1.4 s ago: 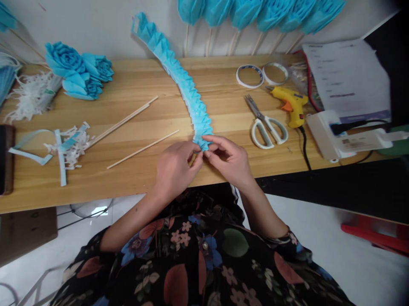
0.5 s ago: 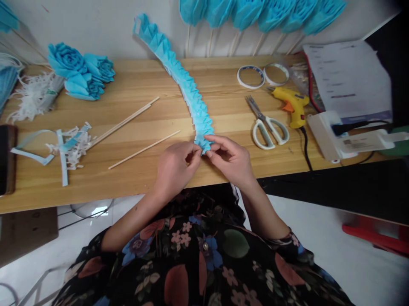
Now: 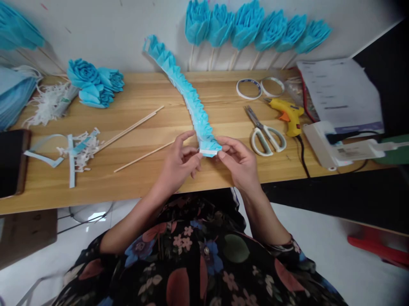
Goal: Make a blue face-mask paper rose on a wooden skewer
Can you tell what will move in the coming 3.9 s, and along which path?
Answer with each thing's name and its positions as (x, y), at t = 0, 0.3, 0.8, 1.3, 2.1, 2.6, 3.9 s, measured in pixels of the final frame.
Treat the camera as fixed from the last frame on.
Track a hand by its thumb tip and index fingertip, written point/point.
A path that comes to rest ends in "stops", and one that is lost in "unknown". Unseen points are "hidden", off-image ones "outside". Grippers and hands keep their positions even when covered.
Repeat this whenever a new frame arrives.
left hand: (206, 155)/(196, 134) (199, 153)/(193, 133) (200, 158)/(200, 136) (199, 160)/(201, 134) (200, 159)/(200, 133) (198, 151)/(190, 131) (202, 153)/(189, 125)
right hand: (216, 153)/(215, 139) (223, 151)/(218, 143) (204, 157)/(200, 159) (203, 157)/(201, 160) (205, 156)/(200, 160) (213, 152)/(214, 137) (206, 156)/(203, 137)

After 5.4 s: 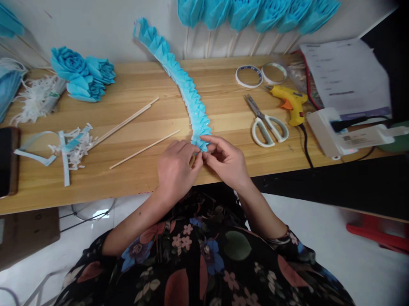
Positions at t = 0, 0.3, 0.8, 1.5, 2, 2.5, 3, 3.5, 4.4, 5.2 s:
left hand: (199, 153)/(201, 160) (199, 153)/(200, 160) (198, 154)/(200, 160) (200, 153)/(199, 159) (200, 153)/(199, 159) (198, 153)/(199, 158) (199, 154)/(200, 157) (197, 153)/(199, 160) (203, 148)/(198, 130) (197, 148)/(191, 130)

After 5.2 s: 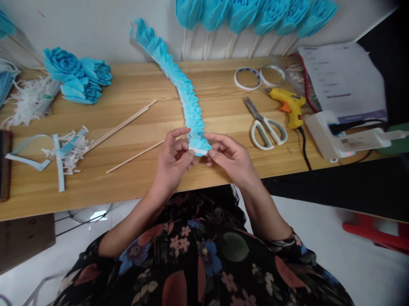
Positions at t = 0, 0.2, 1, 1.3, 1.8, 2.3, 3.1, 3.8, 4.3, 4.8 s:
left hand: (195, 151)/(190, 134) (188, 149)/(183, 133) (199, 157)/(200, 159) (196, 156)/(199, 162) (197, 157)/(199, 162) (195, 149)/(189, 134) (197, 153)/(193, 134) (192, 150)/(186, 130) (199, 156)/(202, 159) (200, 156)/(200, 158)
right hand: (207, 152)/(201, 136) (206, 153)/(201, 137) (204, 156)/(199, 142) (204, 156)/(198, 143) (204, 157)/(197, 143) (211, 149)/(208, 137) (205, 153)/(204, 132) (206, 151)/(202, 136) (204, 153)/(202, 139) (204, 155)/(200, 141)

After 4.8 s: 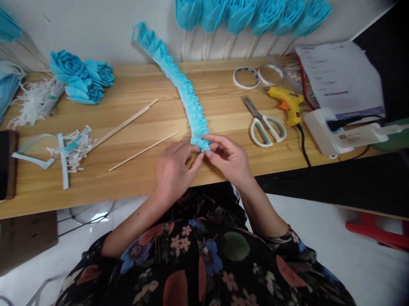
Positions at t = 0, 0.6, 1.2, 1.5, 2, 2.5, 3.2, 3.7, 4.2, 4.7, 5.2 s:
left hand: (201, 153)/(201, 156) (196, 152)/(200, 158) (195, 147)/(189, 131) (195, 148)/(193, 132) (197, 152)/(199, 135) (198, 152)/(200, 134) (197, 151)/(198, 133) (196, 152)/(197, 132) (194, 148)/(189, 128) (195, 146)/(190, 129) (191, 145)/(180, 122)
right hand: (204, 152)/(200, 139) (205, 152)/(201, 139) (212, 147)/(208, 136) (212, 152)/(203, 151) (200, 152)/(196, 153) (202, 151)/(197, 155) (200, 151)/(196, 154) (201, 151)/(196, 153) (217, 142)/(212, 141) (201, 146)/(206, 126) (206, 147)/(207, 128)

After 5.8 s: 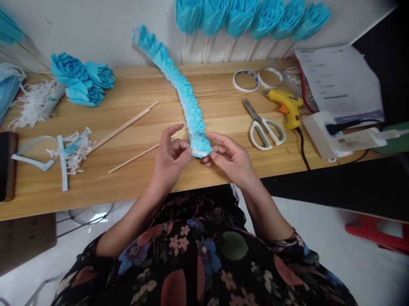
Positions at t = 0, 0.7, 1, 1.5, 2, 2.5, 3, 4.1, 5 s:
left hand: (196, 148)/(183, 127) (201, 158)/(203, 161) (203, 156)/(201, 157) (201, 157)/(205, 159) (188, 151)/(188, 144) (177, 150)/(181, 153) (179, 155)/(185, 158) (182, 154)/(191, 156) (187, 149)/(192, 143)
right hand: (207, 153)/(203, 134) (206, 154)/(203, 139) (206, 156)/(202, 140) (206, 156)/(202, 141) (211, 150)/(209, 137) (206, 153)/(200, 141) (210, 149)/(205, 138) (221, 142)/(215, 133) (219, 144)/(213, 137)

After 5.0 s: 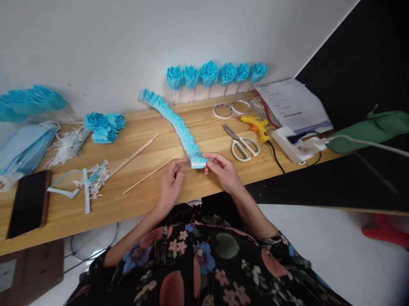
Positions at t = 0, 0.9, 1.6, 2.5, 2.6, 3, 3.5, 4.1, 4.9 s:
pleated blue face-mask strip: (177, 124) (176, 120) (173, 115) (183, 129) (172, 118) (158, 107) (155, 108) (159, 120) (165, 127)
left hand: (183, 168)/(187, 163) (197, 157)/(194, 145) (192, 151)/(185, 140) (151, 105)/(155, 101) (142, 84)/(148, 81) (158, 85)/(156, 83) (148, 86)/(142, 84) (148, 93)/(146, 94) (150, 128)/(149, 123)
right hand: (206, 162)/(202, 157) (201, 159)/(200, 145) (200, 150)/(200, 137) (240, 132)/(238, 107) (223, 138)/(220, 116) (184, 138)/(179, 125) (187, 137)/(182, 129) (191, 130)/(186, 124) (191, 130)/(186, 124)

